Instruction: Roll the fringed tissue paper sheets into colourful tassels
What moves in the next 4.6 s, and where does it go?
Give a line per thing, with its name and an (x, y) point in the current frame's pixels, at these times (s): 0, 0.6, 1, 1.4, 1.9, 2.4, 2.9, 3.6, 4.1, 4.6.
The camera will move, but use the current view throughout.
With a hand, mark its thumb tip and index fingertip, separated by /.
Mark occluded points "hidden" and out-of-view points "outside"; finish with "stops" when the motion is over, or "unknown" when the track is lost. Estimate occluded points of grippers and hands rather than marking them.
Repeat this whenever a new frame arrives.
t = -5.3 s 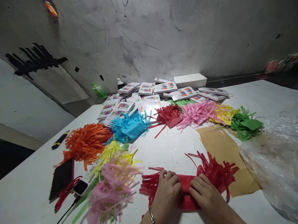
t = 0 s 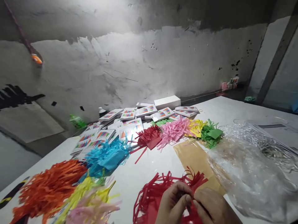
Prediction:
red fringed tissue tassel: (189, 200) (173, 223) outside outside stops
red fringed tissue tassel: (158, 196) (158, 196) (163, 199) (166, 202) (169, 205) (165, 215) (163, 215) (163, 219) (163, 216) (159, 222)
left hand: (191, 196)/(191, 196) outside/(163, 223) (79, 216)/(84, 213) (149, 223)/(157, 216) (159, 223)/(162, 207) outside (152, 216)/(154, 223) outside (150, 218)/(153, 223) outside
right hand: (200, 196)/(198, 208) outside unknown

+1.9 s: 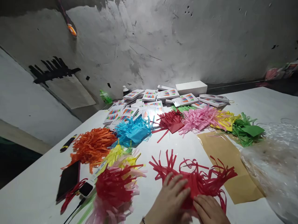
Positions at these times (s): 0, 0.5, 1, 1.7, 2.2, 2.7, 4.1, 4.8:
red fringed tissue tassel: (193, 185) (189, 193) (188, 192) (188, 196) (187, 193) (184, 197) (189, 204) (194, 204)
left hand: (184, 198)/(188, 185) (178, 204)/(184, 206) (176, 189)/(177, 195) (178, 201)/(182, 206) (174, 190)/(176, 196) (182, 199)/(183, 203) (184, 201)/(184, 208) (185, 203)/(187, 207)
right hand: (203, 210)/(193, 204) (201, 205)/(193, 201) (199, 187)/(192, 179) (203, 202)/(194, 202) (197, 184)/(194, 186) (191, 200)/(188, 205) (203, 206)/(195, 209) (209, 204)/(201, 206)

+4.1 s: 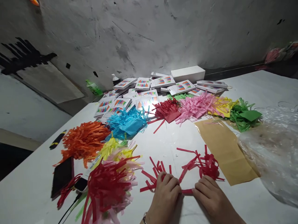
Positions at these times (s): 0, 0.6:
right hand: (201, 192)/(192, 195) (206, 189)/(198, 191)

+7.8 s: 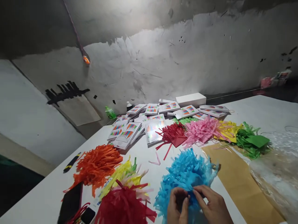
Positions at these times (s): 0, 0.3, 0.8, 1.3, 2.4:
right hand: (196, 190)/(192, 192) (192, 189)/(195, 200) (198, 193)/(192, 194) (196, 194)/(191, 197) (193, 196)/(190, 194)

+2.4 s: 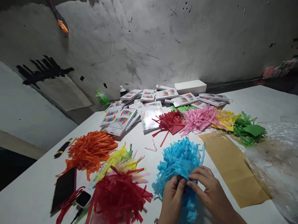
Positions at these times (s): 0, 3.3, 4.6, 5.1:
thick stack of blue fringed tissue: (180, 169) (186, 170) (186, 173) (166, 166)
left hand: (185, 178)/(185, 190) (198, 183)/(195, 190) unknown
right hand: (189, 182)/(187, 180) (201, 199)/(198, 196) (199, 179)/(204, 178) unknown

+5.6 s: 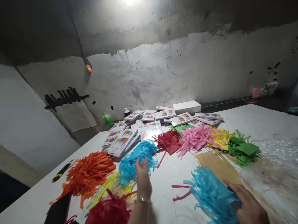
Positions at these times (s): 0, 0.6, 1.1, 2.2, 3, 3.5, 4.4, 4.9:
blue fringed tissue sheet: (214, 195) (212, 210) (236, 201) outside (189, 222) (188, 216) outside outside
left hand: (150, 155)/(147, 153) (189, 184)/(202, 200) outside outside (180, 222)/outside (179, 209)/(178, 217) outside (179, 223)/outside
right hand: (233, 193)/(223, 177) (235, 217)/(222, 201) (259, 191)/(246, 177) outside (200, 222)/outside (199, 216)/(192, 212) outside outside

